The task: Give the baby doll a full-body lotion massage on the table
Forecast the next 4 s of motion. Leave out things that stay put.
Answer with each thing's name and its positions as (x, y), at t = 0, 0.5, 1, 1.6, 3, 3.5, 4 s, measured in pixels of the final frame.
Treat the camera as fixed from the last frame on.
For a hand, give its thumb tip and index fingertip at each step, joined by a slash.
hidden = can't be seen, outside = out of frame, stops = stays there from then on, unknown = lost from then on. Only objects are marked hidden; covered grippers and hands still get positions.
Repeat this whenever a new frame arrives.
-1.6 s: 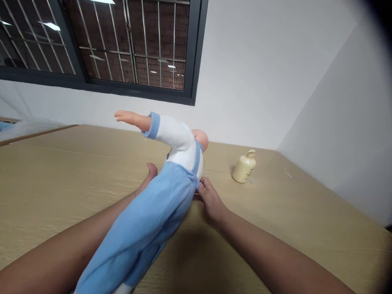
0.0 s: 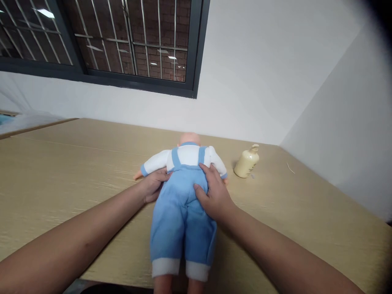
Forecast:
right hand: (197, 185)/(201, 165) (197, 188)/(198, 169) (215, 169)/(212, 162) (214, 168)/(212, 170) (256, 176)/(252, 174) (259, 173)/(257, 170) (257, 173)/(256, 169)

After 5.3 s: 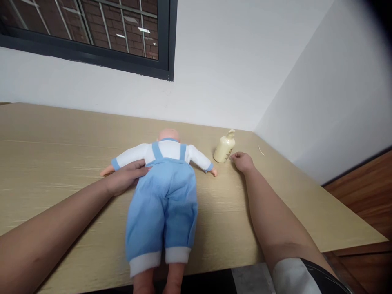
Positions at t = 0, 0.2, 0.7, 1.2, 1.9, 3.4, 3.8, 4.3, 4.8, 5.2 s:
baby doll in blue overalls: (167, 177) (166, 176) (166, 178) (166, 178) (165, 178) (162, 187) (164, 186) (167, 185) (167, 186) (168, 188)
left hand: (153, 168)/(159, 165) (153, 168)/(159, 164) (153, 169)/(159, 165) (153, 168)/(160, 164) (145, 162)/(145, 164) (166, 187)/(168, 169) (165, 169)/(160, 178) (168, 166)/(168, 169) (169, 163)/(161, 175) (170, 167)/(171, 167)
right hand: (232, 157)/(231, 159) (232, 158)/(231, 160) (231, 160)/(232, 159) (236, 156)/(234, 156) (262, 136)/(258, 139) (175, 180)/(164, 172) (176, 173)/(167, 172) (179, 169)/(172, 165) (178, 165)/(181, 173) (179, 168)/(174, 164)

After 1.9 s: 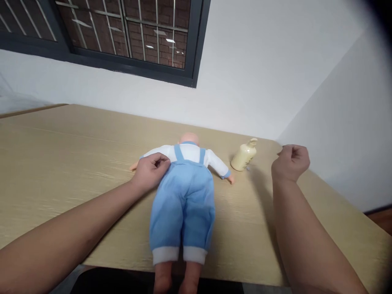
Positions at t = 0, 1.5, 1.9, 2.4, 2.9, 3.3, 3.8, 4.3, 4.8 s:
baby doll in blue overalls: (186, 180) (183, 187) (184, 187) (187, 186) (187, 188) stops
left hand: (170, 163)/(168, 165) (187, 188)/(189, 171) (186, 171)/(181, 179) (189, 168)/(188, 172) (190, 166)/(182, 176) (191, 170)/(192, 169) (190, 170)/(191, 167) (192, 169)/(193, 162) (193, 169)/(194, 163)
right hand: (288, 148)/(284, 151) (196, 182)/(186, 174) (196, 176)/(187, 174) (199, 173)/(192, 168) (198, 169)/(200, 177) (200, 171)/(195, 168) (199, 173)/(193, 162) stops

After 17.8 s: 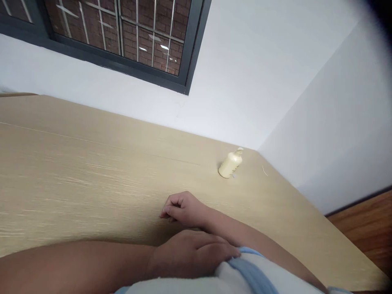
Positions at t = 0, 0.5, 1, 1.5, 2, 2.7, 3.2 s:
baby doll in blue overalls: (227, 279) (216, 245) (190, 192) (185, 182) stops
left hand: (224, 263)/(239, 251) (207, 216)/(212, 205) (183, 172)/(185, 172) (179, 165)/(177, 168) (177, 164)/(168, 177) stops

